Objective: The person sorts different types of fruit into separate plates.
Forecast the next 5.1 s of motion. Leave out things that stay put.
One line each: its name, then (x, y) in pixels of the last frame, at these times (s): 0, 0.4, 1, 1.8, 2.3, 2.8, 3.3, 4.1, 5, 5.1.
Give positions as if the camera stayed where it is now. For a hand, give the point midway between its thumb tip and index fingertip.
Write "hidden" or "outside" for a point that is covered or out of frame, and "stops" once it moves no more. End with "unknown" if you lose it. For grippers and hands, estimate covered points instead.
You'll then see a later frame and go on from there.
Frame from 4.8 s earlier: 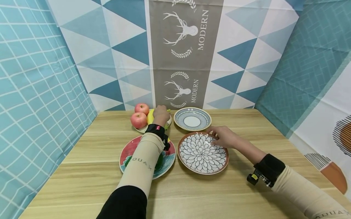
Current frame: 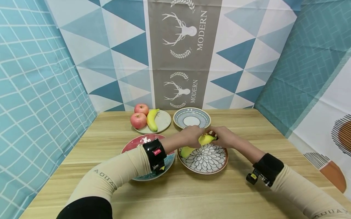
yellow banana: (151, 120) (151, 120) (151, 120) (151, 120) (151, 120) (156, 122) (156, 120) (156, 119) (163, 117) (164, 117)
left hand: (199, 141) (199, 134) (179, 120) (152, 115) (152, 115) (153, 116) (154, 116) (155, 116) (163, 114) (165, 114)

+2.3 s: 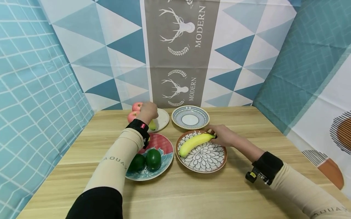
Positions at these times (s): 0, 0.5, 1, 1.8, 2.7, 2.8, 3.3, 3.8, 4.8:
yellow banana: (151, 123) (153, 122) (153, 119) (153, 118) (162, 115) (163, 115) (171, 113) (183, 117) (193, 128)
left hand: (149, 114) (151, 115) (152, 115) (152, 115) (161, 113) (163, 113) (172, 111) (184, 114) (196, 128)

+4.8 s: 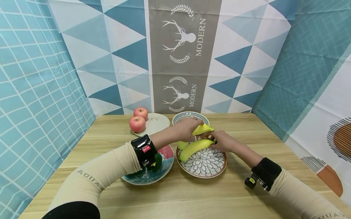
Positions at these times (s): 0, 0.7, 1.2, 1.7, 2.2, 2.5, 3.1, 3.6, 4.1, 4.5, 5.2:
yellow banana: (194, 132) (193, 141) (192, 147) (199, 153) (200, 153) (200, 156) stops
left hand: (196, 132) (195, 140) (195, 146) (200, 153) (200, 154) (203, 154) (202, 145) (192, 138) (174, 127) (158, 121) (139, 117)

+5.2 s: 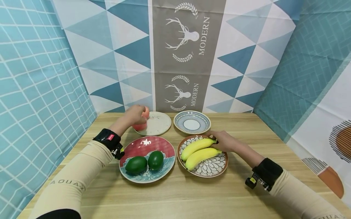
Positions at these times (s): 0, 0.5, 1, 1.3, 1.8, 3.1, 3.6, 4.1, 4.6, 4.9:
right hand: (205, 142) (205, 142) (205, 142) (210, 142) (212, 124) (205, 120) stops

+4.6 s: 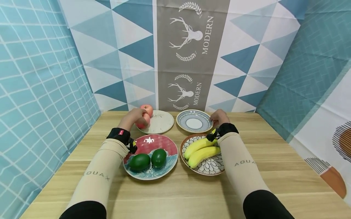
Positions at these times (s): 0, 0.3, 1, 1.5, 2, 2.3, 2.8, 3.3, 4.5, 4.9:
red apple: (143, 121) (143, 121) (156, 116) (173, 114) (187, 115) (195, 118) (199, 120) (201, 122) stops
left hand: (142, 119) (143, 119) (158, 117) (173, 116) (189, 117) (198, 118) (201, 120) (203, 121) (203, 120) (194, 118)

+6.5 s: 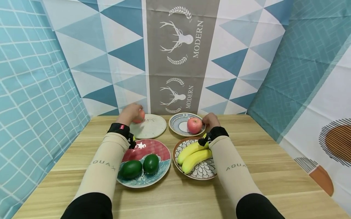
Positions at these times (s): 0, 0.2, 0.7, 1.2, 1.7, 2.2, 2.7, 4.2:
red apple: (138, 116) (138, 116) (138, 116) (139, 116) (139, 115) (142, 113) (150, 112) (180, 116)
left hand: (139, 113) (139, 114) (139, 114) (139, 115) (139, 115) (142, 114) (151, 114) (181, 118)

